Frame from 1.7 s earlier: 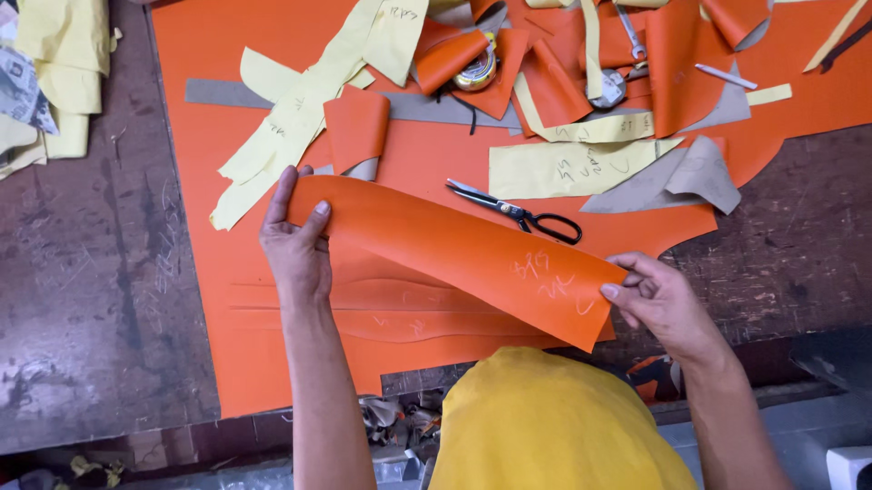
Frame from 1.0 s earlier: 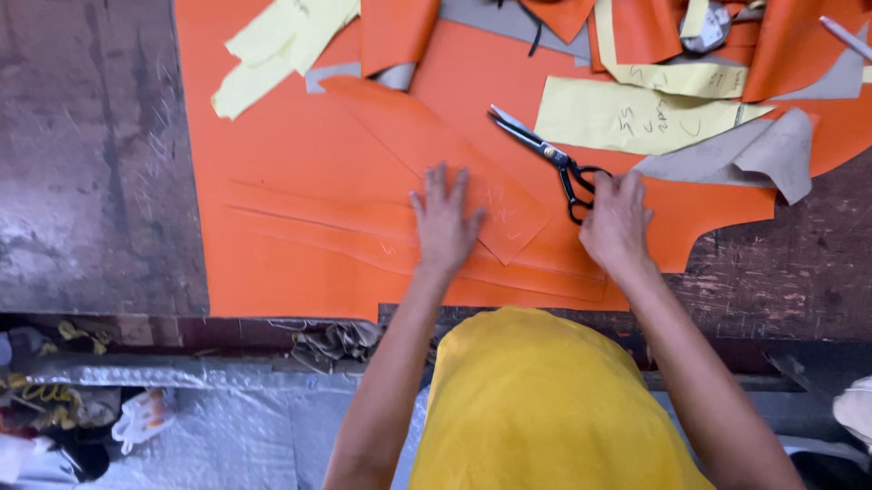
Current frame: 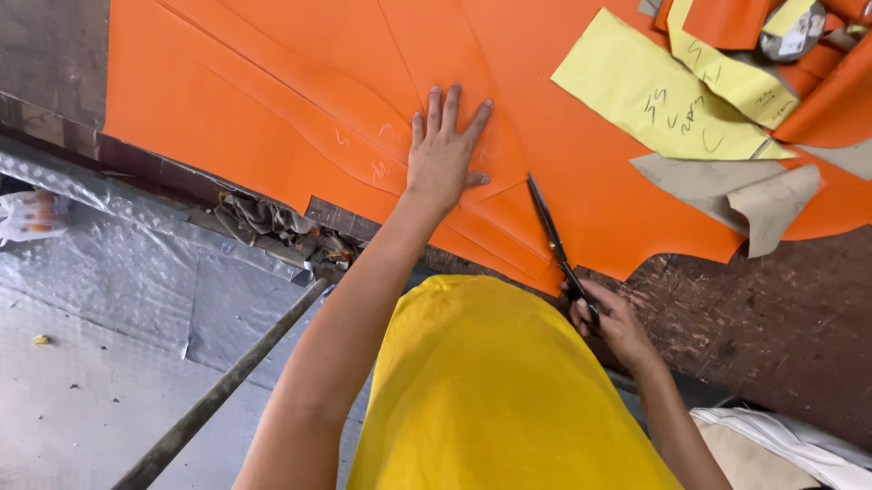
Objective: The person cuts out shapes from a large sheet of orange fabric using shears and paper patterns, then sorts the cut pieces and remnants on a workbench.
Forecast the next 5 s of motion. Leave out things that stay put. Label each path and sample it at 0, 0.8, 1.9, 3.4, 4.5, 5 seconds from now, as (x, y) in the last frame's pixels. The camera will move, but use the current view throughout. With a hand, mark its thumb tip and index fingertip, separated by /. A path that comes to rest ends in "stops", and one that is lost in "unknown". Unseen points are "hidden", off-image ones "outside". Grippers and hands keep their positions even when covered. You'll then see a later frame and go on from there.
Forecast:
black tailor's shears: (560, 255) (550, 239) (528, 218) (513, 185) (550, 241) (554, 247)
wide orange panel with curved tip: (450, 68) (441, 67) (436, 62) (432, 59) (456, 46) (489, 37)
left hand: (482, 184)/(487, 102) (483, 185)/(487, 104) (484, 190)/(472, 102) (484, 196)/(467, 109) (488, 139)/(474, 74) (490, 116)/(482, 65)
right hand: (577, 304)/(564, 291) (569, 294)/(560, 280) (553, 269)/(546, 255) (534, 231)/(530, 219) (579, 292)/(560, 284) (583, 294)/(564, 286)

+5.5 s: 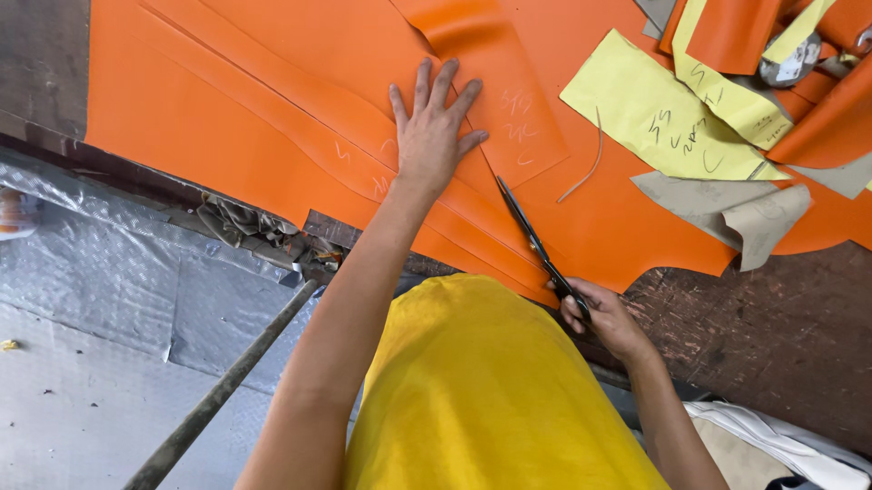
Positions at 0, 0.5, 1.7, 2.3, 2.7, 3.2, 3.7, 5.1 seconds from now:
black tailor's shears: (544, 256) (538, 257) (520, 238) (591, 244) (626, 225) (624, 214) stops
wide orange panel with curved tip: (484, 57) (484, 68) (479, 70) (471, 67) (451, 67) (464, 99) (451, 104) (441, 58)
small orange fabric scrap: hidden hidden hidden hidden hidden hidden (562, 237) (538, 256)
left hand: (482, 139)/(475, 85) (481, 150)/(491, 90) (475, 153)/(486, 91) (497, 194)/(504, 141) (508, 209)/(503, 142) (504, 164)/(507, 110) (476, 135)/(467, 68) (451, 170)/(453, 150)
right hand: (564, 298)/(550, 288) (556, 302)/(544, 290) (539, 286)/(529, 271) (595, 296)/(585, 279) (613, 279)/(633, 254) (538, 226)/(567, 183) (562, 216)/(577, 207) (546, 248)/(541, 240)

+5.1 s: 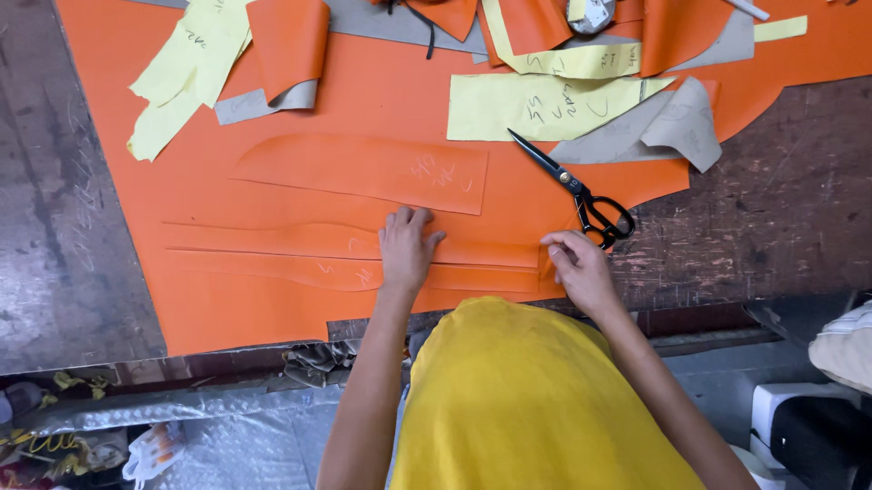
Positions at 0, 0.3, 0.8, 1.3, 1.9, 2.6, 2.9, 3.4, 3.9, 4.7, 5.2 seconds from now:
long narrow orange strip: (347, 241) (347, 238) (358, 239) (362, 264) (399, 293) (350, 228) (334, 212) (311, 187) (310, 136) stops
long narrow orange strip: (345, 274) (345, 272) (357, 270) (362, 302) (393, 323) (347, 264) (339, 246) (316, 220) (319, 199) (283, 175) (283, 175)
grey-backed orange piece with narrow tail: outside outside outside outside outside outside outside outside outside (352, 189) (350, 253)
small orange fabric scrap: (548, 259) (563, 250) (752, 311) (711, 314) (651, 328) hidden hidden hidden hidden hidden hidden
left hand: (437, 235)/(428, 221) (430, 247)/(425, 232) (436, 245)/(436, 235) (472, 267)/(479, 259) (629, 314)/(619, 297) (420, 225)/(381, 194) (339, 226)/(304, 197) (291, 206)/(254, 174) (268, 185)/(234, 160) (300, 194)/(270, 110) (262, 232)/(269, 218)
right hand: (550, 249)/(543, 244) (570, 243)/(560, 238) (775, 308)/(771, 297) (725, 310)/(728, 292) (675, 321)/(663, 312) (540, 262)/(548, 216) (470, 262)/(478, 207) (480, 209)/(491, 195) (452, 60)/(464, 16) (354, 146)/(356, 148) (435, 248)/(449, 240)

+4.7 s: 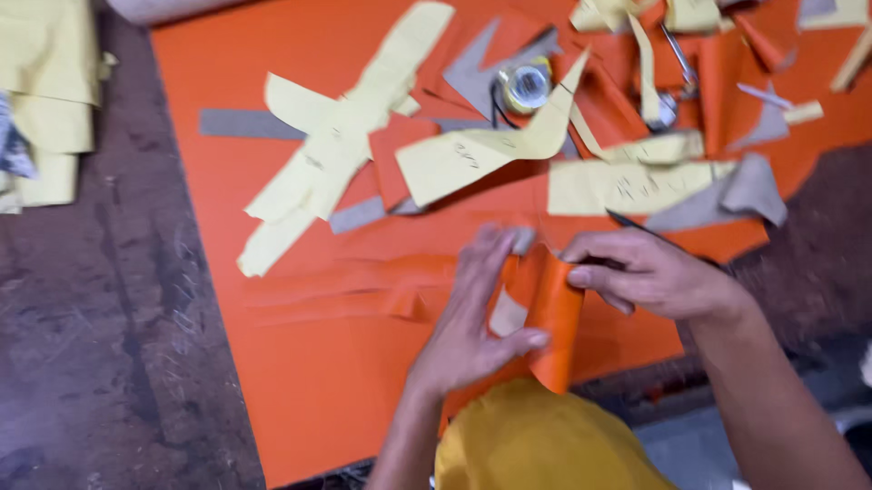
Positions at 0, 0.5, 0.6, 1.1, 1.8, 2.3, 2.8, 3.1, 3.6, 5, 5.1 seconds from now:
wide orange panel with curved tip: (443, 231) (443, 231) (443, 231) (443, 231) (443, 231) (443, 231) (443, 231) (443, 231) (443, 231) (583, 181) (580, 188)
long narrow orange strip: (409, 272) (409, 272) (409, 272) (409, 272) (409, 272) (409, 272) (409, 272) (409, 272) (584, 271) (578, 210) (580, 205)
long narrow orange strip: (402, 305) (402, 305) (402, 305) (402, 305) (402, 305) (402, 305) (402, 305) (487, 303) (475, 260) (465, 220) (467, 208)
grey-backed orange piece with narrow tail: (548, 310) (511, 369) (512, 354) (512, 343) (517, 354) (519, 354) (516, 347) (508, 343) (515, 346) (527, 342) (530, 347)
left hand: (528, 323)/(499, 248) (451, 359)/(446, 343) (415, 382)/(415, 355) (376, 389)/(369, 379) (346, 412)/(347, 398) (345, 391)/(341, 377) (478, 361)/(458, 329) (477, 311)/(459, 278) (468, 273)/(443, 243) (515, 234)/(473, 193) (517, 276)/(485, 235)
right hand: (575, 275)/(564, 274) (596, 358)/(601, 347) (607, 332)/(607, 324) (626, 312)/(627, 305) (662, 349)/(649, 338) (680, 350)/(665, 326) (658, 318)/(673, 303) (658, 319)/(672, 309) (673, 312)/(685, 302) (674, 317)/(688, 289) (684, 321)/(698, 296)

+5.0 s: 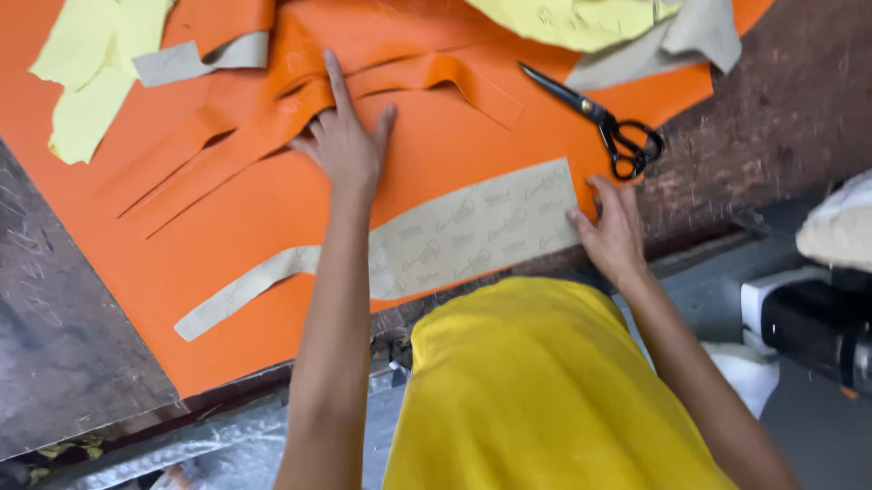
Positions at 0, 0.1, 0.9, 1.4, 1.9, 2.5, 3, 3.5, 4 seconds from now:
long narrow orange strip: (320, 103) (332, 86) stops
grey-backed orange piece with narrow tail: (429, 245) (434, 251) (431, 228) (439, 219) (436, 218) (428, 217) (440, 216) (441, 219) (433, 217)
left hand: (397, 121)/(330, 66) (402, 173)/(351, 123) (431, 254)/(401, 217) (416, 252)/(384, 216) (281, 252)/(233, 247) (247, 252)/(193, 256) (239, 262)/(190, 264) (241, 261)/(191, 266) (322, 256)/(281, 233)
right hand: (576, 213)/(594, 181) (587, 217)/(604, 189) (575, 219)/(594, 191) (589, 217)/(604, 197) (596, 214)/(609, 203) (575, 222)/(588, 213) (583, 223)/(593, 217) (582, 222)/(592, 220) (575, 222)/(581, 191)

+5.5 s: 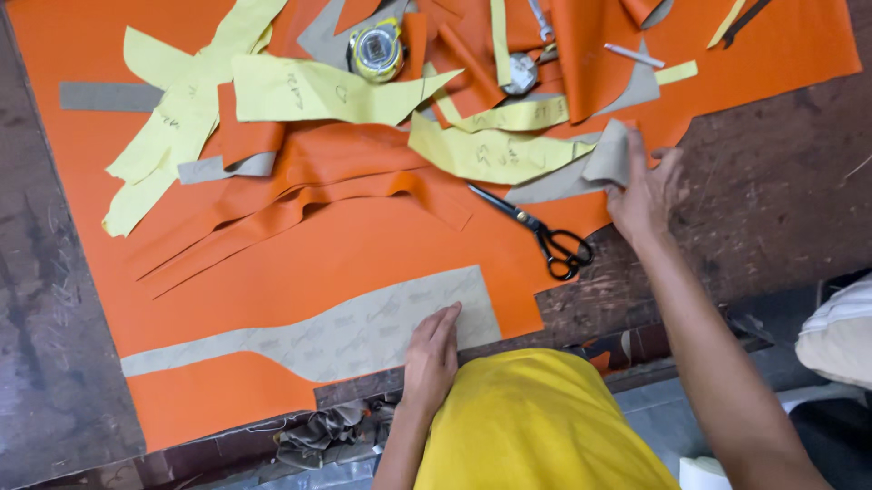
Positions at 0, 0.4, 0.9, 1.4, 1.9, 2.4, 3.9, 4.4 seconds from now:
grey-backed orange piece with narrow tail: (347, 338) (334, 357) (386, 278) stops
grey-backed tapered fabric piece: (593, 166) (663, 132) (735, 239) (338, 395) (234, 363) (260, 347) hidden hidden
folded orange fabric remnant: (589, 57) (589, 57) (589, 57) (589, 57) (589, 57) (589, 57) outside outside
left hand: (452, 331)/(456, 304) (504, 313)/(504, 286) (744, 238)/(722, 229) (247, 457)/(220, 449) (161, 401)/(147, 410) (240, 376)/(236, 359) (331, 287)/(327, 272) (449, 249)/(451, 225)
right hand: (612, 187)/(629, 141) (740, 125)/(738, 109) (644, 240)/(610, 217) (435, 376)/(446, 373) (293, 350)/(292, 338) (273, 365)/(259, 337) outside outside

